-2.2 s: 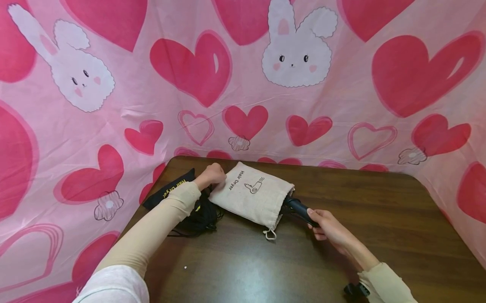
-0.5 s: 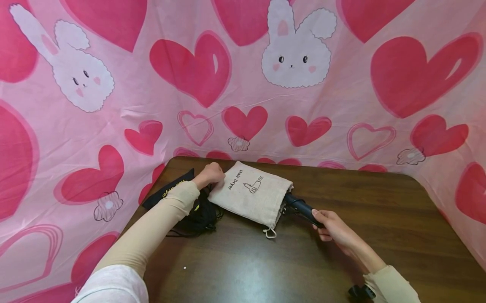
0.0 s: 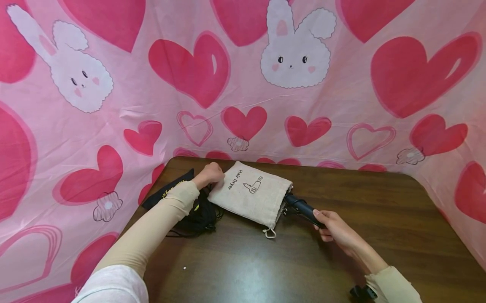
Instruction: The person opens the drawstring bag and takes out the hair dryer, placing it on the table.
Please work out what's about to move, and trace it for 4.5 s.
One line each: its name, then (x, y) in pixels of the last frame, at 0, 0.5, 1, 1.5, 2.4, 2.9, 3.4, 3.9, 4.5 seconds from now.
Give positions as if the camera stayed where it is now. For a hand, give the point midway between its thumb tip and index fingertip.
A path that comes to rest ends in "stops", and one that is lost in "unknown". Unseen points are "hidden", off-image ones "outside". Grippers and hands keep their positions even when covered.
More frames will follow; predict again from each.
right hand: (313, 218) (315, 217) (317, 219) (319, 220) (320, 218) (321, 217) (322, 217) (325, 216) (326, 215)

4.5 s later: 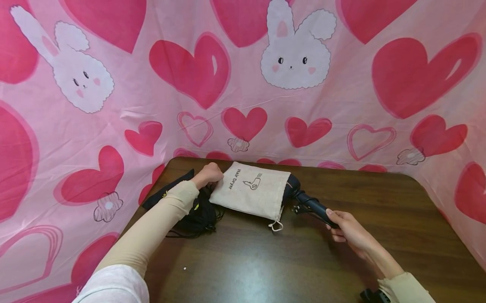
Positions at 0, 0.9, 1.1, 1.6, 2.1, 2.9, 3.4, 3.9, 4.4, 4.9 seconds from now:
dark blue hair dryer: (304, 199) (306, 197) (307, 197) (309, 196) (311, 196) (317, 195) (320, 195) (323, 195) (326, 194) (330, 193)
left hand: (216, 179) (217, 180) (217, 180) (217, 180) (217, 180) (217, 180) (222, 183) (233, 184) (249, 194) (257, 202)
right hand: (327, 216) (331, 217) (332, 217) (334, 217) (337, 218) (344, 219) (348, 220) (352, 221) (356, 220) (360, 220)

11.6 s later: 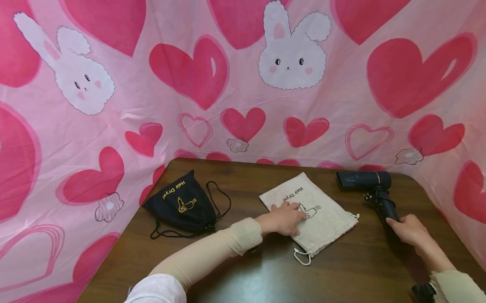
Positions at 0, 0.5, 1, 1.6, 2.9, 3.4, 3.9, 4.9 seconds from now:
beige drawstring bag: (309, 215) (312, 215) (315, 215) (319, 215) (325, 215) stops
left hand: (305, 229) (308, 229) (311, 229) (316, 229) (322, 230) (322, 231) (316, 220) (276, 206)

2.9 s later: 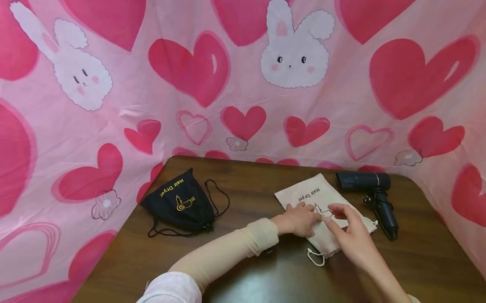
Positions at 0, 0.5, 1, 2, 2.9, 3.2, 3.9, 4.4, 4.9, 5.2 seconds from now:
left hand: (321, 231) (321, 231) (316, 220) (275, 207) (246, 210) (237, 208) (224, 209) (217, 212) (204, 213) (197, 215)
right hand: (329, 215) (325, 209) (320, 201) (301, 197) (291, 198) (284, 198) (276, 202) (268, 204) (258, 205) (250, 206)

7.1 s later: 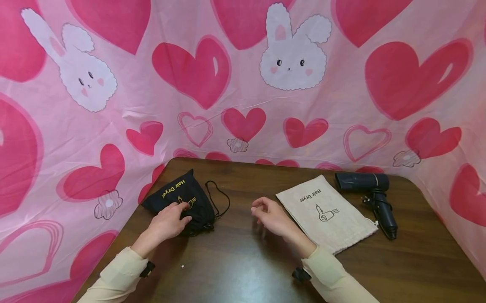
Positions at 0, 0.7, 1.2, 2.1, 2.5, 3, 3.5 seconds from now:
black drawstring bag: (181, 202) (183, 202) (187, 202) (193, 202) (197, 200) (199, 199) (203, 198)
left hand: (190, 216) (194, 218) (198, 220) (204, 219) (208, 217) stops

